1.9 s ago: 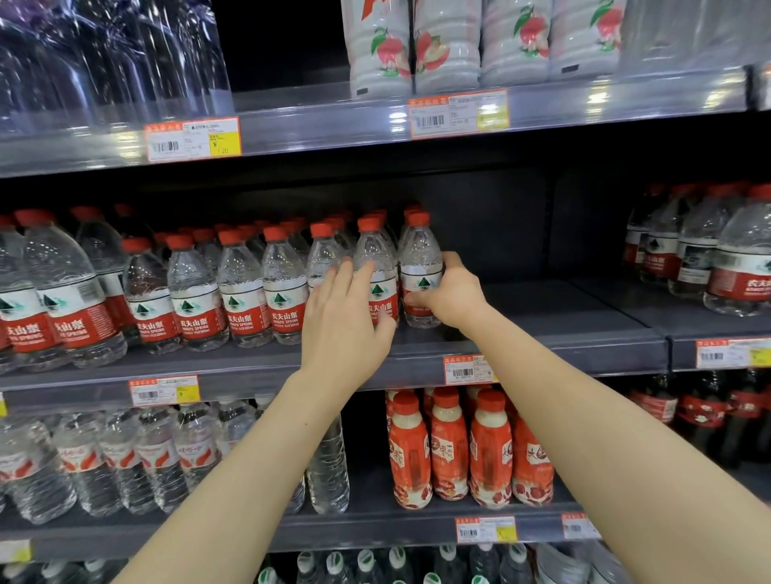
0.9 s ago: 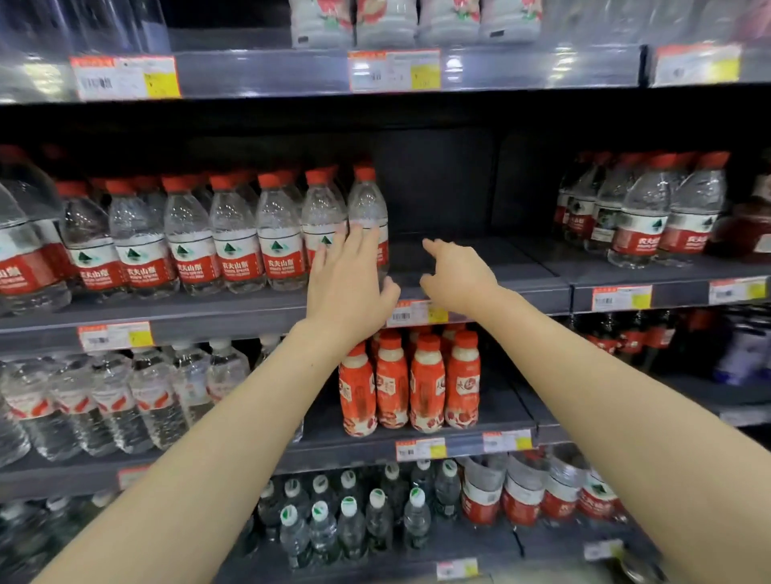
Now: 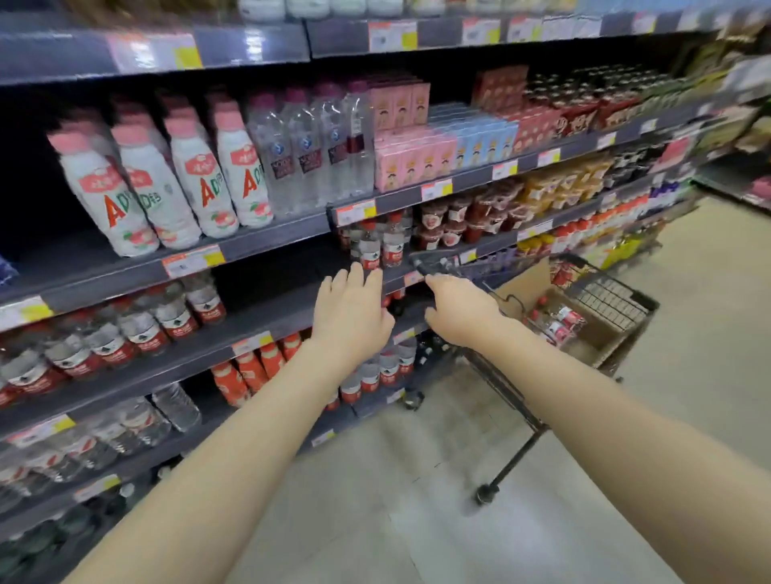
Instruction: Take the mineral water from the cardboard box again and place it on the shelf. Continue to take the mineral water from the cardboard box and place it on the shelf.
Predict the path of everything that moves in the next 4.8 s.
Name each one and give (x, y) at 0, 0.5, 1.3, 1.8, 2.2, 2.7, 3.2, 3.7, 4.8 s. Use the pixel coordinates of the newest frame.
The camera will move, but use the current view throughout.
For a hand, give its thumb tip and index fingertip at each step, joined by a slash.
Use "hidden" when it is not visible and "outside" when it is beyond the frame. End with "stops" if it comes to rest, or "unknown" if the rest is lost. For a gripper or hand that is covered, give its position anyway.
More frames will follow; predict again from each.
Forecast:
small red-capped water bottle: hidden hidden hidden (560, 306) (560, 306) (554, 312) (551, 314) (548, 321) (558, 265)
small red-capped water bottle: hidden hidden hidden (538, 335) (538, 335) (538, 335) (538, 335) (541, 330) (547, 274)
left hand: (382, 305)/(373, 266) (654, 328)/(622, 299) (608, 278)/(588, 274) (571, 283)/(551, 285) (568, 311)/(541, 313) (546, 325)/(526, 328) (545, 328)/(522, 339) (549, 325)/(527, 329) (560, 273)/(533, 267)
right hand: (431, 305)/(427, 280) (692, 320)/(670, 283) (646, 278)/(636, 277) (589, 283)/(585, 288) (576, 296)/(570, 297) (555, 310)/(545, 301) (554, 311)/(545, 300) (552, 322)/(540, 305) (562, 272)/(546, 252)

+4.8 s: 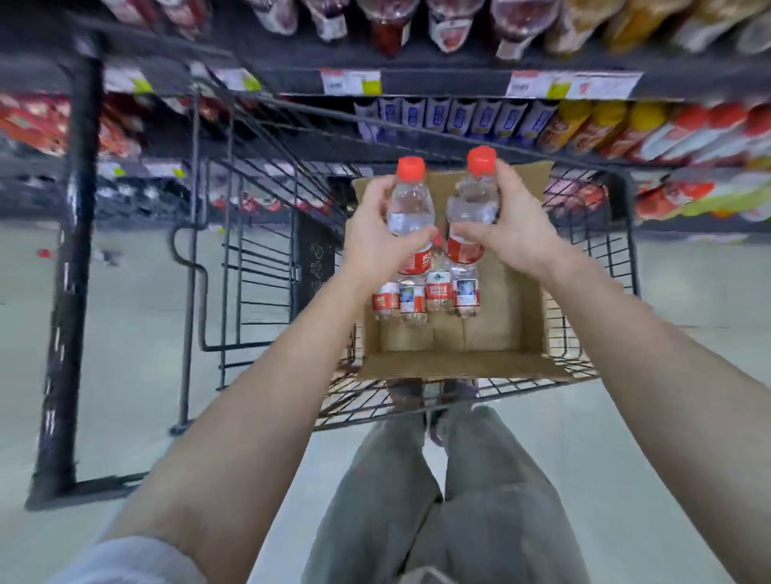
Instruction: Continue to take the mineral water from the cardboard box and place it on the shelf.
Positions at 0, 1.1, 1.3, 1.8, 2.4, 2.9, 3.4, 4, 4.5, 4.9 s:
small red-capped water bottle: (472, 207) hidden hidden hidden hidden outside outside outside outside outside
small red-capped water bottle: (411, 217) hidden hidden hidden outside outside outside outside outside outside

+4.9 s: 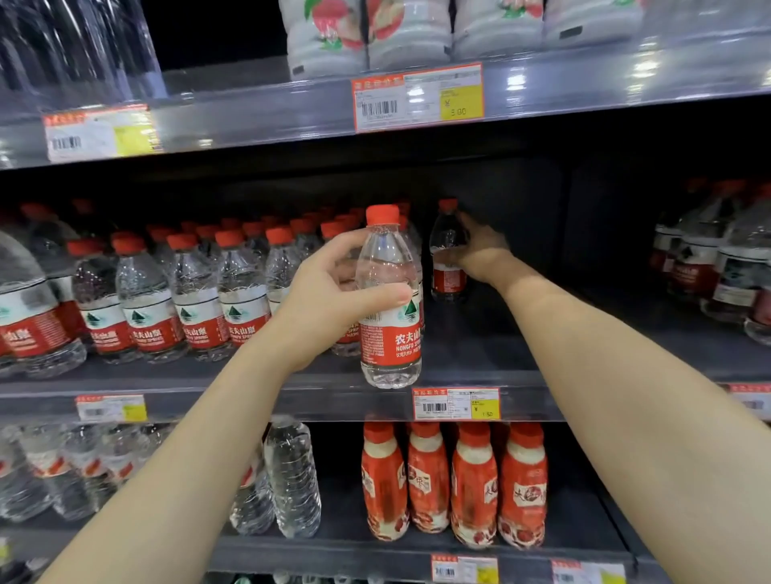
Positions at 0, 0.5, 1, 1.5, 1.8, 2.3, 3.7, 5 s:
small red-capped water bottle: (448, 250) (441, 242) (440, 238) (440, 233) hidden hidden hidden hidden
small red-capped water bottle: (389, 297) (381, 295) (388, 293) (414, 283) (448, 275) (476, 255) (443, 251) (447, 247)
left hand: (408, 294)/(393, 233) (403, 296)/(388, 231) (406, 300)/(392, 235) (436, 289)/(417, 224) (471, 272)/(446, 203) (449, 266)/(414, 215) (407, 307)/(397, 265) (492, 331)/(473, 278)
right hand: (431, 257)/(449, 214) (427, 249)/(453, 210) (429, 251)/(452, 211) (467, 256)/(458, 249) (452, 305)/(428, 236) (455, 273)/(464, 211) (423, 261)/(446, 233) (580, 305)/(572, 253)

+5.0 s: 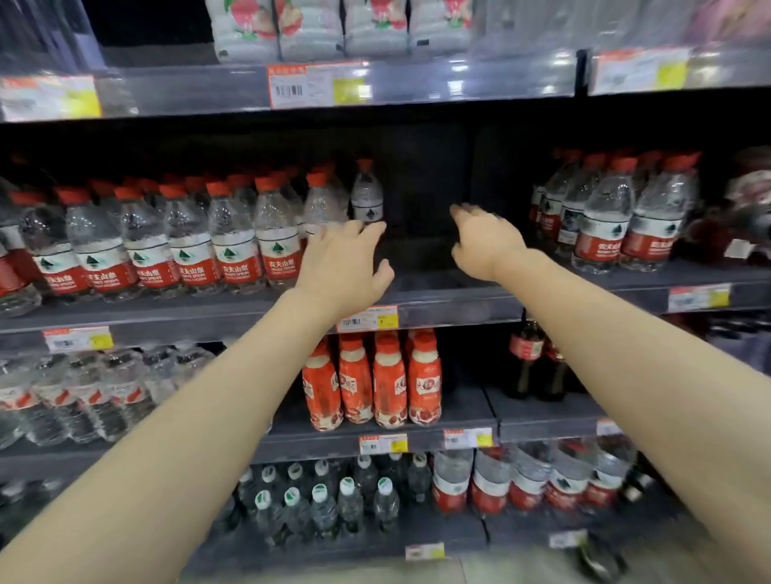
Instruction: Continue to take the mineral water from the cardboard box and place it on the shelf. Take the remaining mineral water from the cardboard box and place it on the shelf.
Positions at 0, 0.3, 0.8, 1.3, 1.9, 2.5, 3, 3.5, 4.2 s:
left hand: (385, 262)/(376, 225) (404, 232)/(385, 196) outside unknown
right hand: (457, 245)/(457, 206) (475, 233)/(468, 211) outside unknown

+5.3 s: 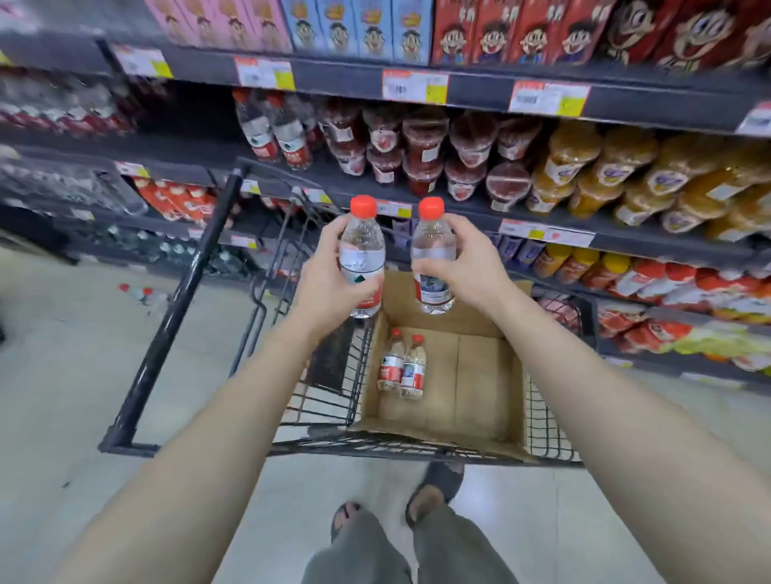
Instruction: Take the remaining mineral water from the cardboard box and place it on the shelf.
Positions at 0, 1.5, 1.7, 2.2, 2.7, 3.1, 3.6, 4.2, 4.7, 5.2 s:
small red-capped water bottle with picture label: (434, 256) outside outside outside (7, 144) (77, 163) (109, 121) (132, 106) (144, 87) (146, 85)
small red-capped water bottle: (363, 258) outside outside outside outside (43, 161) (49, 139) (52, 132) (65, 126) (68, 125)
left hand: (383, 275)/(358, 217) outside outside outside (3, 149)/outside (55, 171)/(26, 131) (68, 146)/(30, 115) (71, 137)/(29, 107) (81, 135)/(49, 99) (81, 135)/(55, 96)
right hand: (415, 268)/(428, 228) outside outside outside outside/(2, 112) (62, 165)/(64, 134) (91, 122)/(99, 91) (120, 119)/(128, 76) (133, 100)/(139, 58) (137, 107)/(153, 68)

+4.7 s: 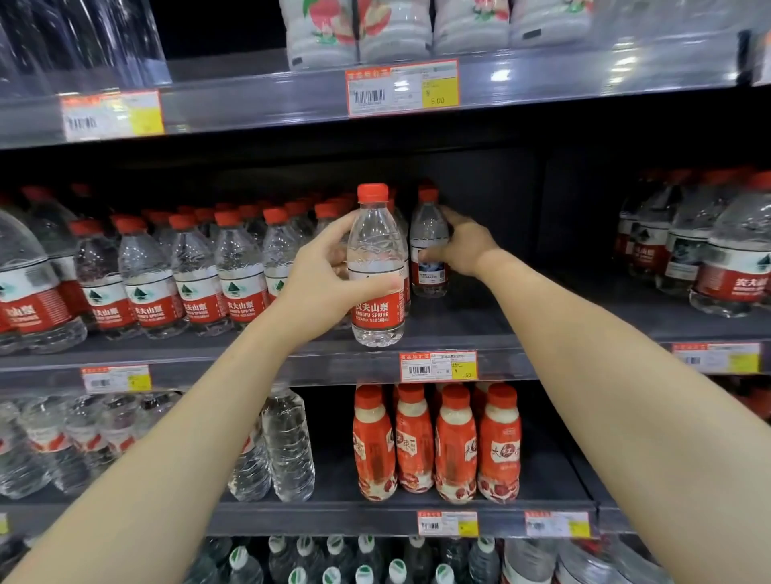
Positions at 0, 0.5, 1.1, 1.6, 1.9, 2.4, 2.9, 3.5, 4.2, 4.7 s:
small red-capped water bottle: (377, 266) (376, 267) (416, 257) (446, 264) (438, 265) (433, 257) stops
left hand: (397, 284)/(379, 214) (397, 284)/(377, 216) (437, 273)/(414, 200) (398, 294)/(381, 229) (404, 304)/(376, 247) (397, 311)/(371, 248) (398, 316)/(369, 257) (393, 314)/(366, 256) (390, 316)/(364, 256) (445, 300)/(421, 265)
right hand: (417, 258)/(436, 208) (416, 269)/(442, 224) (414, 308)/(410, 246) (435, 300)/(447, 247) (427, 295)/(437, 246) (423, 285)/(444, 238) (424, 282)/(442, 239) (417, 296)/(444, 247) (450, 289)/(467, 254) (507, 306)/(500, 277)

